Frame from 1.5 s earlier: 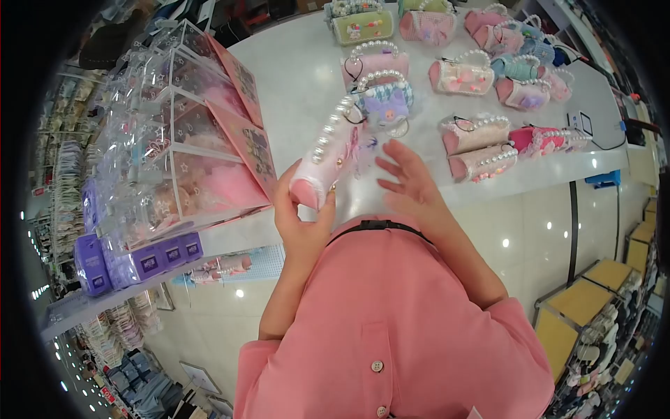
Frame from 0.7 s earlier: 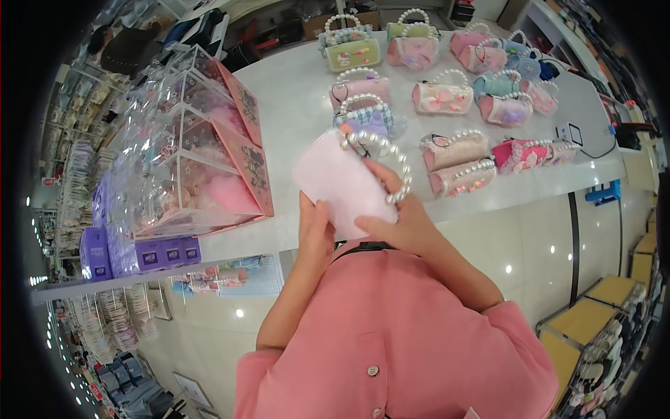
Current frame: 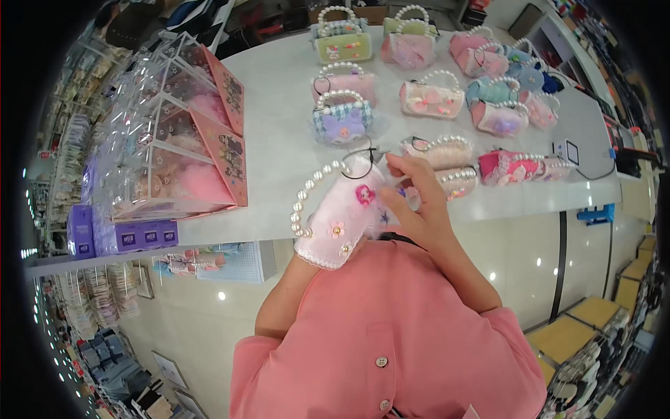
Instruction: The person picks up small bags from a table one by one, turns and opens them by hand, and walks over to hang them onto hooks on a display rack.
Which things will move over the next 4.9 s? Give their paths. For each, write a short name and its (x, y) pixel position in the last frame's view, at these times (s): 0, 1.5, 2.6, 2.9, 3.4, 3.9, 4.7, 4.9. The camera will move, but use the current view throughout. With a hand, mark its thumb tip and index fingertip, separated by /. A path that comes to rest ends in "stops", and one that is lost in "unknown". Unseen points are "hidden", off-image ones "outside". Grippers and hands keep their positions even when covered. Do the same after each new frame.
pink mermaid bag with pearl handle: (341, 216) (353, 200) (350, 213) (349, 217) (347, 213) (352, 216) (359, 222) (362, 236)
left hand: (369, 214)/(371, 196) (310, 171)/(328, 180) (326, 178)/(330, 183) (327, 179)/(330, 184) (328, 180)/(327, 167) (328, 179)/(333, 170) (336, 187)/(336, 170) (338, 203)/(339, 190)
right hand: (388, 195)/(390, 159) (379, 161)/(366, 151) (367, 178)/(364, 173) (365, 180)/(364, 174) (363, 178)/(355, 150) (367, 178)/(359, 158) (356, 172)/(348, 153) (354, 184)/(348, 168)

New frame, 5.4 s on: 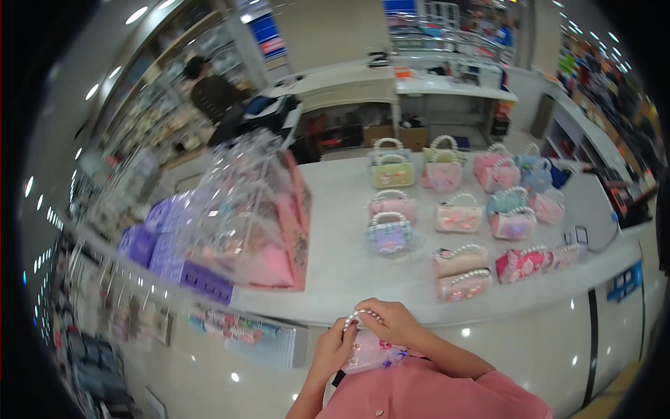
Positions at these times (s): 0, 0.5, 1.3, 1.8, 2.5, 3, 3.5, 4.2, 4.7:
pink mermaid bag with pearl handle: (372, 350) (324, 395) outside (219, 378) (215, 350) (222, 340) (225, 331) (233, 322) (236, 314)
left hand: (352, 327)/(354, 323) (263, 403)/(265, 397) outside outside (201, 397)/(203, 395) (180, 386)/(181, 384) (184, 387)/(185, 383) (185, 390)/(187, 387) (188, 389)/(190, 387)
right hand: (363, 316)/(360, 308) (265, 396)/(264, 390) outside (194, 379)/(196, 376) (192, 356)/(193, 350) (186, 341)/(188, 338) (187, 335)/(188, 331) (199, 327)/(199, 322) (209, 319)/(207, 313)

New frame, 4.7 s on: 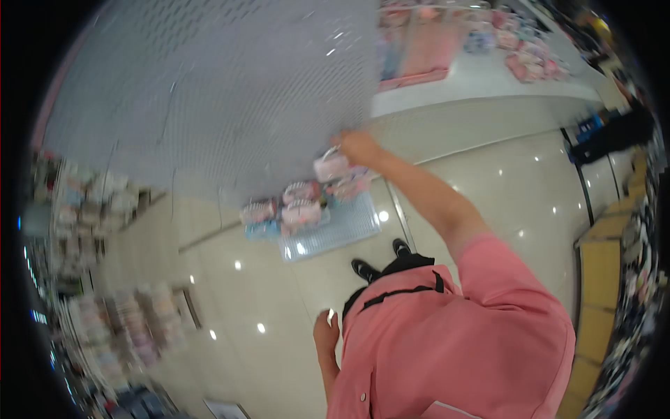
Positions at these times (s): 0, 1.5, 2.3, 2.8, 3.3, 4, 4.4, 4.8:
pink mermaid bag with pearl handle: (333, 166) (360, 177) stops
blue checked bag with purple plush character: (478, 42) (478, 42) (486, 47) (490, 58) (489, 60) (484, 64) (478, 66) (478, 65)
left hand: (334, 314)/(328, 311) (495, 92)/(491, 88) (488, 28)/(489, 34) (491, 37)/(492, 41) (490, 35)/(491, 41) (486, 48)/(475, 42) (478, 52)/(469, 49) (476, 44)/(471, 50)
right hand: (345, 151)/(338, 145) (508, 134)/(505, 132) (519, 66)/(515, 64) (501, 40)/(497, 35) (501, 42)/(497, 40) (499, 50)/(492, 48) (496, 52)/(490, 51) (501, 57)/(493, 52)

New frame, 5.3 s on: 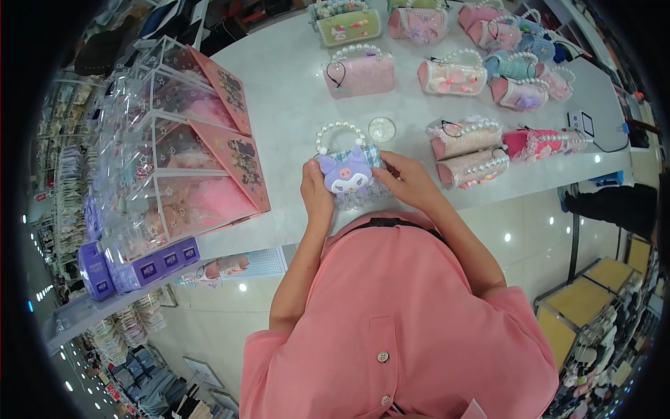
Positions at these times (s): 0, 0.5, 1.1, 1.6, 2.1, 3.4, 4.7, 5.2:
blue checked bag with purple plush character: (349, 172) (347, 170) (353, 167) (357, 177) (358, 188) (354, 189) (363, 190) (363, 189)
left hand: (310, 162)/(324, 164) (305, 167)/(320, 158) (310, 159)/(330, 157) (350, 194)/(326, 160) (334, 175)/(326, 173) (307, 159)/(318, 178) (344, 155)/(335, 166) (327, 155)/(320, 181)
right hand: (377, 172)/(374, 160) (375, 165)/(373, 150) (374, 174)/(383, 142) (375, 172)/(378, 158) (376, 186)/(374, 168) (380, 186)/(375, 165) (351, 174)/(383, 101) (386, 195)/(389, 161)

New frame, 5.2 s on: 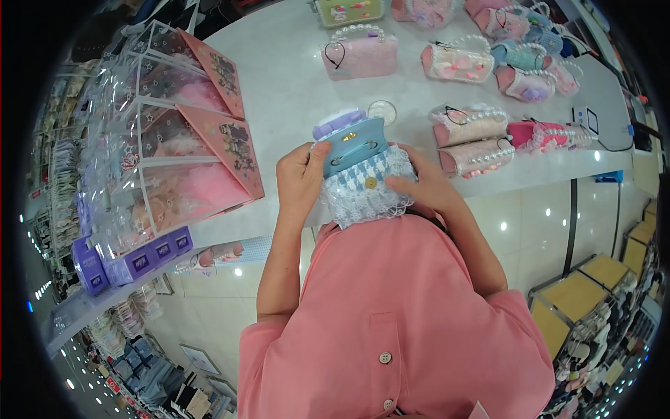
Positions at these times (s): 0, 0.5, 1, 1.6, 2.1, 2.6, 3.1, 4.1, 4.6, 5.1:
blue checked bag with purple plush character: (362, 176) (361, 178) (356, 176) (363, 179) (362, 181) (362, 183) (371, 163) (428, 174) (411, 182) (391, 173)
left hand: (325, 140)/(317, 167) (328, 150)/(324, 150) (316, 139)/(332, 140) (339, 157)/(338, 151) (346, 170)/(339, 160) (343, 175)/(338, 166) (317, 178)/(311, 157) (398, 227)/(401, 184) (383, 195)/(372, 157) (354, 166)/(354, 153)
right hand: (387, 183)/(390, 147) (386, 183)/(387, 148) (385, 181)/(381, 148) (396, 155)/(384, 151) (395, 154)/(382, 157) (392, 160)/(381, 159) (413, 161)/(400, 145) (440, 112)/(392, 119) (427, 138)/(387, 129) (378, 152)/(364, 140)

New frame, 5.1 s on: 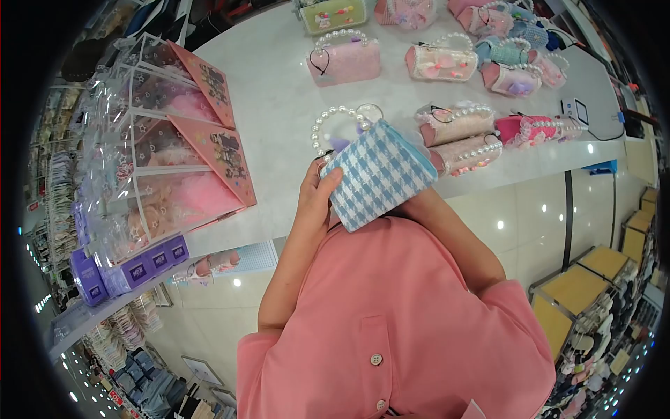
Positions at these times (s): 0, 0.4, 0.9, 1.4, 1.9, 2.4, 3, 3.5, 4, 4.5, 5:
blue checked bag with purple plush character: (377, 174) (372, 170) (361, 171) (356, 187) (279, 214) (301, 234) (377, 287) (369, 325) (318, 360) (299, 392) (237, 383)
left hand: (339, 169)/(340, 156) (333, 165)/(333, 154) (323, 167)/(322, 152) (303, 163)/(321, 157) (263, 175)/(290, 172) (296, 186)/(308, 180) (388, 249)/(403, 232) (334, 291)/(375, 267) (288, 374)/(296, 350) (271, 409)/(263, 401) (225, 391)/(218, 388)
right hand: (363, 154)/(349, 143) (386, 130)/(354, 128) (399, 150)/(385, 144) (391, 161)/(388, 178) (380, 180)/(369, 180) (363, 207)/(354, 203) (412, 275)/(370, 237) (402, 340)/(357, 291) (336, 374)/(321, 343) (313, 396)/(289, 380) (250, 374)/(229, 365)

